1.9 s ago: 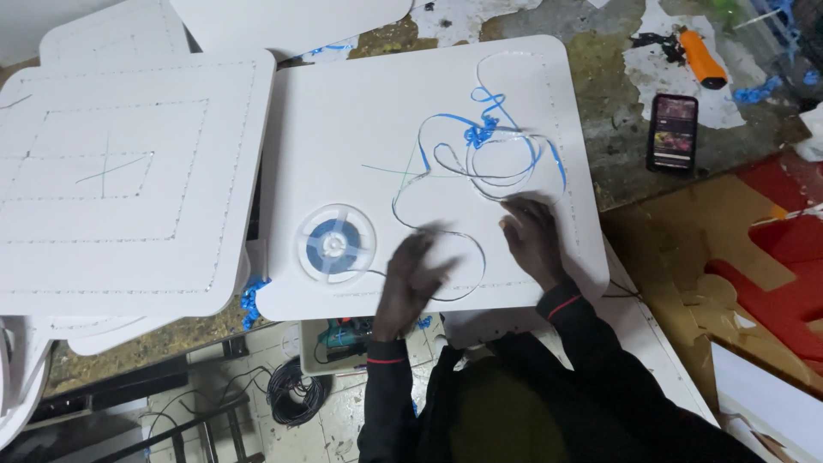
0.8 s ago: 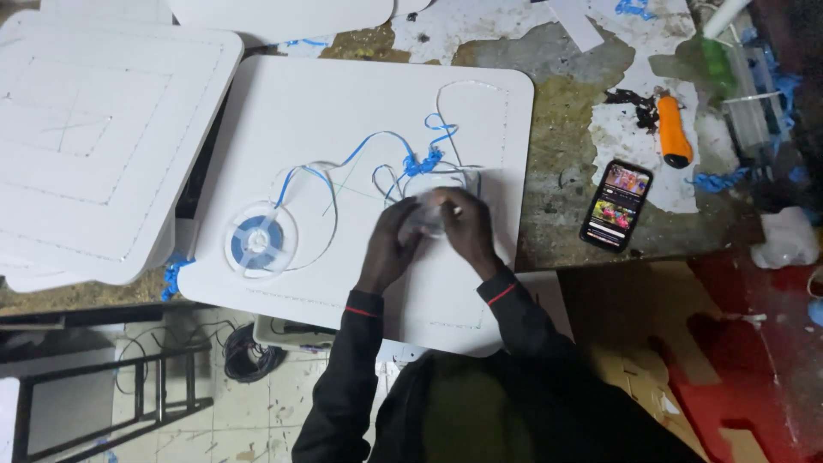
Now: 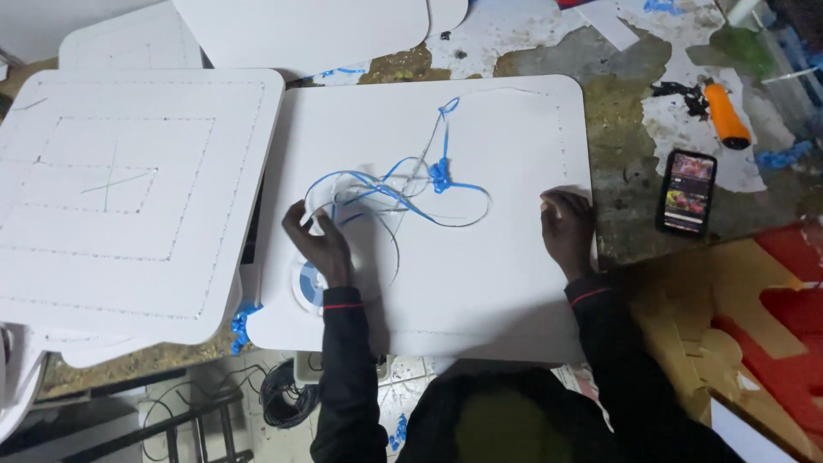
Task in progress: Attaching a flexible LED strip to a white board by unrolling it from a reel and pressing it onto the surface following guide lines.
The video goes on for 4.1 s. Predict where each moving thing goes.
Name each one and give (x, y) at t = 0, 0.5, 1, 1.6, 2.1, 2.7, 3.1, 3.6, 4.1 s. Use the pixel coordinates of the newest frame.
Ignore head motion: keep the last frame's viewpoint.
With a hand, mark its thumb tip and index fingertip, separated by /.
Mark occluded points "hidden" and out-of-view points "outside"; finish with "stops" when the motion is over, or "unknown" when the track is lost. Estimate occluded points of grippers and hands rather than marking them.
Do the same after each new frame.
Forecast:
flexible LED strip with blue backing: (379, 195) (387, 195) (369, 157) (350, 154) (352, 144) (356, 135) (360, 133) (355, 137) (348, 133)
left hand: (319, 211)/(299, 205) (454, 220)/(454, 217) (438, 194)/(437, 177) (482, 124)/(455, 103) (502, 113)/(503, 85) (513, 100)/(518, 85) (515, 101)/(522, 86) (488, 91)/(484, 90) (430, 97)/(437, 91)
right hand: (544, 200)/(539, 196) (550, 205)/(540, 200) (538, 154)/(537, 145) (529, 112)/(538, 87) (538, 103)/(534, 81) (548, 103)/(542, 87) stops

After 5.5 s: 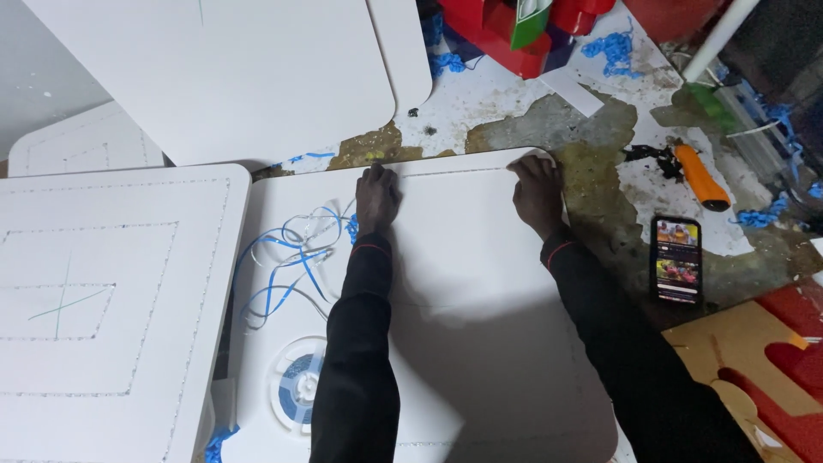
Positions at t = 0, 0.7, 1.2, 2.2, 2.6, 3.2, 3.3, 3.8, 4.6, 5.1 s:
flexible LED strip with blue backing: (315, 238) (311, 240) (312, 238) (271, 220) (282, 231) stops
left hand: (393, 184)/(394, 182) (392, 185)/(392, 182) (387, 184)/(390, 178) (331, 202)/(324, 162) (383, 183)/(373, 171) (375, 176)/(375, 175) (375, 176)/(375, 168) (378, 178)/(376, 176) (377, 169)/(370, 175) (378, 169)/(366, 176)
right hand: (521, 184)/(506, 167) (474, 188)/(463, 170) (447, 192)/(431, 176) (438, 185)/(427, 167) (433, 187)/(421, 171) (433, 187)/(420, 171) (434, 186)/(420, 171) (439, 180)/(431, 163) stops

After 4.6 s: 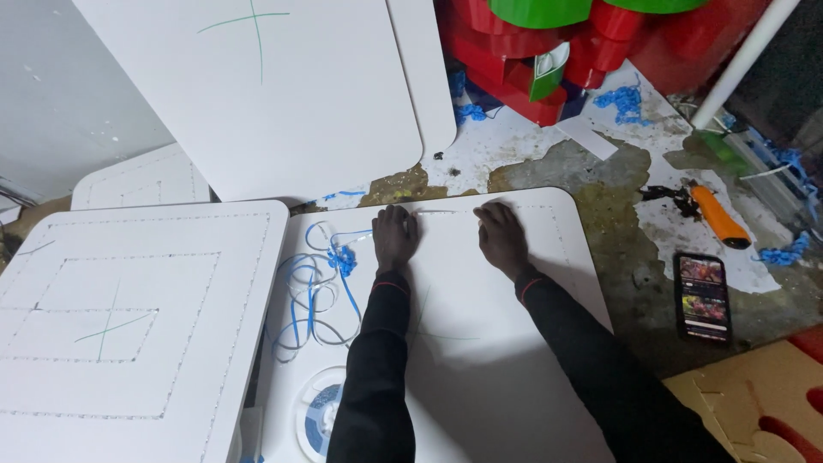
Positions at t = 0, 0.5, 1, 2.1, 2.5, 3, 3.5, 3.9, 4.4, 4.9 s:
flexible LED strip with blue backing: (324, 270) (325, 271) (319, 270) (309, 273) (315, 291) (315, 289) (299, 291) (307, 278) (307, 278) (315, 283)
left hand: (415, 214)/(407, 219) (416, 214)/(403, 220) (403, 216)/(396, 221) (345, 209)/(341, 214) (234, 248)/(191, 230) (379, 240)/(374, 232) (364, 233)/(372, 234) (371, 207)/(374, 216) (368, 220)/(364, 227) (379, 222)/(370, 228)

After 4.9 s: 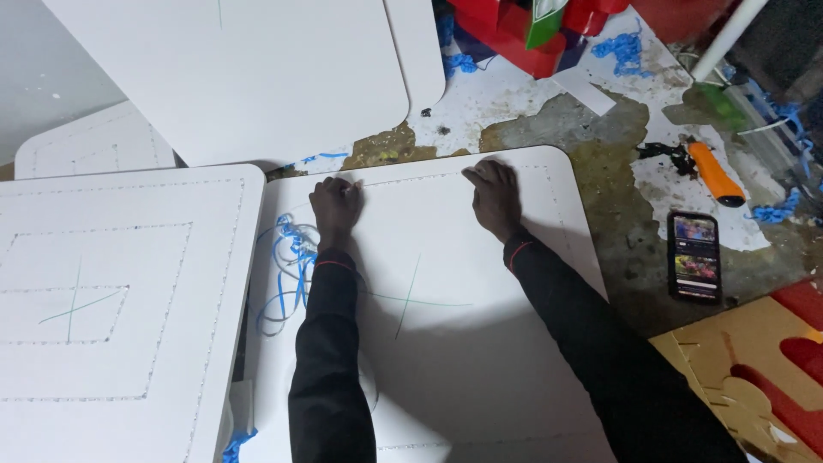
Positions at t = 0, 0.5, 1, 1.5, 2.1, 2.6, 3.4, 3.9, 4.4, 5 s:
flexible LED strip with blue backing: (293, 247) (296, 254) (297, 258) (296, 249) (297, 246) (290, 245) (291, 246) (287, 254) (308, 270) (308, 270)
left hand: (358, 181)/(349, 188) (363, 179)/(354, 187) (363, 181)/(355, 189) (364, 182)/(354, 187) (364, 179)/(353, 186) (358, 185)/(348, 188) (342, 192)/(338, 191) (337, 228)/(323, 198) (503, 256)/(475, 221) (467, 241)/(456, 211)
right hand: (475, 189)/(462, 173) (447, 197)/(435, 177) (412, 202)/(413, 180) (386, 200)/(381, 181) (386, 197)/(380, 180) (385, 196)/(379, 179) (381, 193)/(380, 177) (426, 235)/(422, 222) (553, 287)/(548, 275) (471, 248)/(467, 228)

